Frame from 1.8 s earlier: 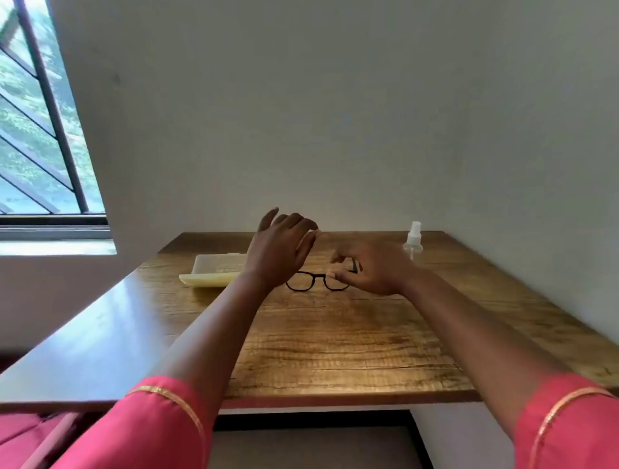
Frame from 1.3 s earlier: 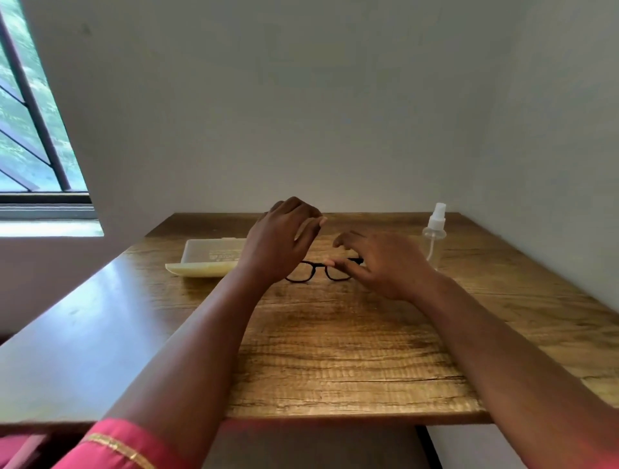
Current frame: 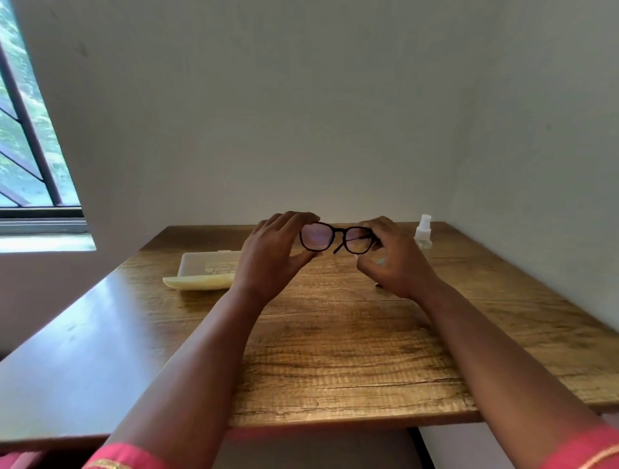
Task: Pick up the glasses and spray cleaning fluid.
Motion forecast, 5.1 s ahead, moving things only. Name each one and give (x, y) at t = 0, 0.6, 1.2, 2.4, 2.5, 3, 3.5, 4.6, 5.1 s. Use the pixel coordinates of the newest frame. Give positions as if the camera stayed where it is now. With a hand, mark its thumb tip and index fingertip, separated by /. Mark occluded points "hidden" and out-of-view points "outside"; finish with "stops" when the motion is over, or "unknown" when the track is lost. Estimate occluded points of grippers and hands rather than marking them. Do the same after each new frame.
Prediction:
black-framed glasses: (339, 236) (338, 236) (339, 230) (334, 226) stops
small clear spray bottle: (422, 246) (422, 246) hidden (364, 240) (357, 246) (348, 246) (389, 237) (426, 239) (424, 246)
left hand: (321, 251)/(315, 218) (320, 245)/(312, 212) (326, 248)/(316, 211) (319, 241)/(309, 206) (320, 240)/(310, 206) (323, 238)/(312, 207) (318, 241)/(310, 206) stops
right hand: (357, 258)/(355, 233) (367, 242)/(362, 237) (410, 248)/(422, 201) (358, 255)/(347, 205) (353, 260)/(338, 210) (343, 259)/(331, 213) (384, 245)/(372, 199) (413, 250)/(436, 204) (362, 269)/(370, 255)

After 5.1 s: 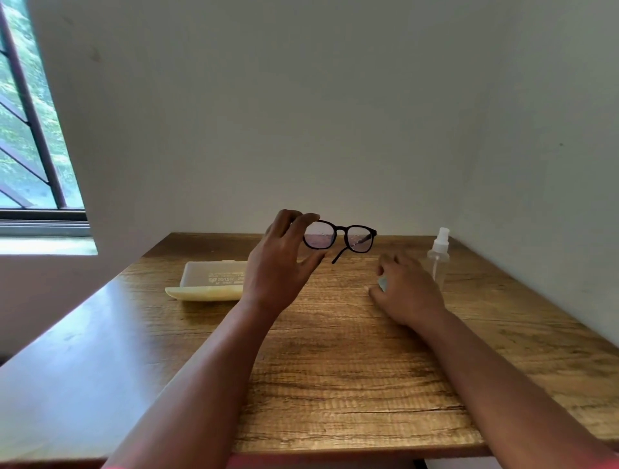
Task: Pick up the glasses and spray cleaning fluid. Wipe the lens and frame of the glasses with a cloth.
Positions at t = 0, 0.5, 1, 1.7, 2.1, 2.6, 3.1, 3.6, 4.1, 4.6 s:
black-framed glasses: (340, 235) (339, 232) (330, 230) (325, 230) (336, 231) (336, 231) (335, 234) (334, 233) (332, 232) (331, 229)
grey-green cleaning cloth: (383, 284) (331, 293) (339, 225) (325, 225) (309, 241) (320, 240) (334, 232) (333, 228) (334, 232) (337, 225)
left hand: (325, 251)/(316, 216) (324, 248)/(313, 216) (329, 244)/(308, 208) (325, 244)/(305, 215) (319, 251)/(309, 217) (330, 251)/(312, 216) (329, 251)/(313, 220) (333, 247)/(308, 203) (332, 245)/(300, 195) (326, 243)/(301, 200)
right hand: (368, 284)/(378, 270) (339, 284)/(352, 271) (348, 216)/(341, 202) (341, 238)/(325, 226) (320, 251)/(309, 248) (330, 245)/(323, 245) (352, 235)/(343, 231) (351, 240)/(339, 221) (351, 242)/(337, 224) (354, 243)/(339, 216)

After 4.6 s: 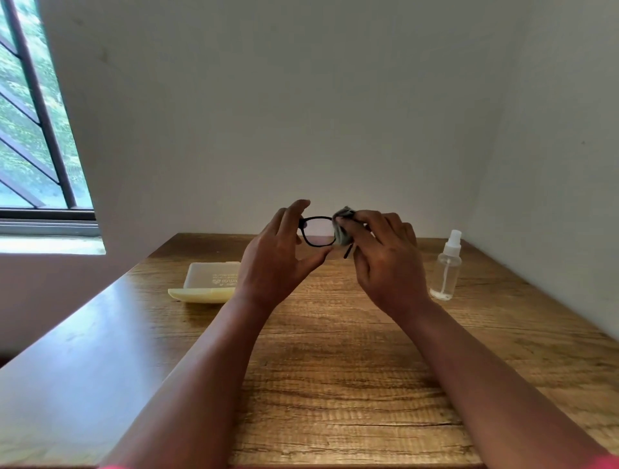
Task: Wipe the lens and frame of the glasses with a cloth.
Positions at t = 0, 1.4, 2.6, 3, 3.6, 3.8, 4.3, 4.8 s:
grey-green cleaning cloth: (343, 226) (362, 233) (336, 248) (327, 250) (324, 235) (326, 236) (327, 239) (325, 251)
left hand: (332, 245)/(306, 201) (327, 251)/(309, 219) (332, 254)/(316, 209) (335, 255)/(320, 222) (337, 253)/(315, 201) (337, 255)/(312, 202) (336, 253)/(312, 207) (329, 248)/(312, 218)
right hand: (361, 245)/(346, 217) (372, 240)/(364, 225) (346, 240)/(340, 232) (338, 242)/(337, 230) (336, 244)/(326, 230) (340, 246)/(328, 233) (347, 246)/(328, 232) (343, 250)/(324, 243)

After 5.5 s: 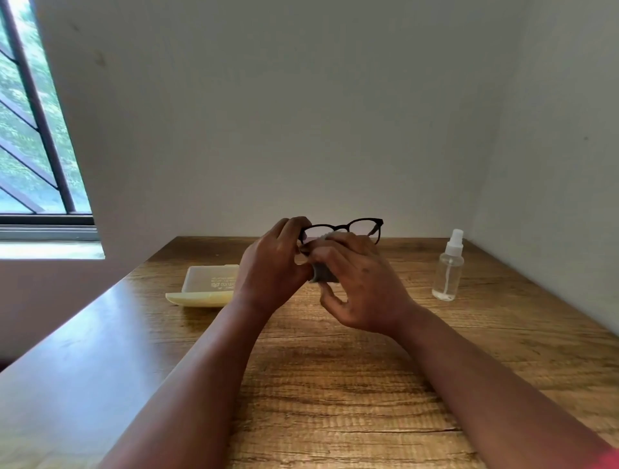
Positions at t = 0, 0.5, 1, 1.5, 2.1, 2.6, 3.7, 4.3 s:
grey-green cleaning cloth: (323, 270) (354, 229) (382, 220) (378, 220) (386, 221) (376, 209) (370, 231) (374, 230)
left hand: (316, 253)/(306, 222) (329, 251)/(305, 221) (328, 250)/(304, 220) (328, 251)/(307, 220) (328, 253)/(308, 221) (328, 252)/(308, 221) (331, 247)/(307, 217) (332, 253)/(311, 222)
right hand: (322, 285)/(312, 254) (370, 238)/(354, 218) (392, 233)/(378, 208) (383, 221)/(385, 197) (385, 222)/(384, 204) (382, 220)/(378, 197) (372, 233)/(366, 221) (383, 231)/(375, 222)

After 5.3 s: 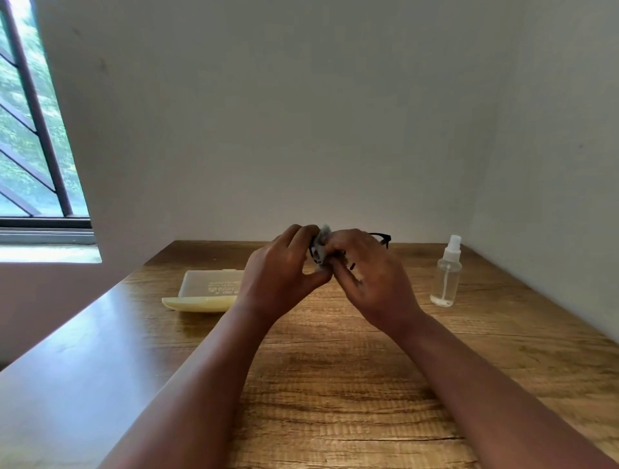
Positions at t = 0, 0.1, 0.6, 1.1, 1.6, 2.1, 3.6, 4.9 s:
grey-green cleaning cloth: (321, 247) (315, 253) (344, 249) (344, 248) (343, 233) (321, 262) (332, 234) (337, 235)
left hand: (331, 261)/(316, 231) (327, 266)/(314, 234) (334, 259)/(313, 231) (331, 258)/(312, 228) (333, 260)/(314, 228) (328, 266)/(317, 232) (341, 258)/(312, 213) (341, 259)/(313, 216)
right hand: (331, 257)/(326, 250) (326, 264)/(318, 261) (352, 255)/(348, 256) (361, 242)/(345, 240) (351, 235)/(348, 227) (331, 261)/(319, 250) (343, 243)/(339, 226) (354, 242)/(345, 221)

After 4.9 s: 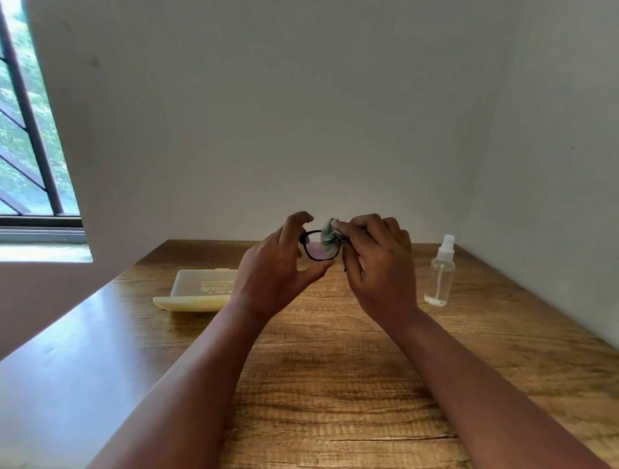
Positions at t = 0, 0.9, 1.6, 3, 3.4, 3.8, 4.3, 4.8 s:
grey-green cleaning cloth: (331, 234) (316, 242) (309, 253) (369, 226) (356, 228) (345, 232) (346, 235) (340, 244)
left hand: (334, 258)/(307, 215) (328, 257)/(306, 219) (322, 259)/(303, 219) (327, 250)/(303, 223) (326, 253)/(304, 224) (325, 251)/(302, 223) (324, 255)/(303, 226) (324, 259)/(305, 230)
right hand: (348, 241)/(340, 220) (336, 247)/(326, 227) (334, 260)/(316, 251) (386, 237)/(376, 219) (373, 237)/(364, 218) (360, 242)/(352, 222) (362, 245)/(353, 225) (354, 249)/(345, 233)

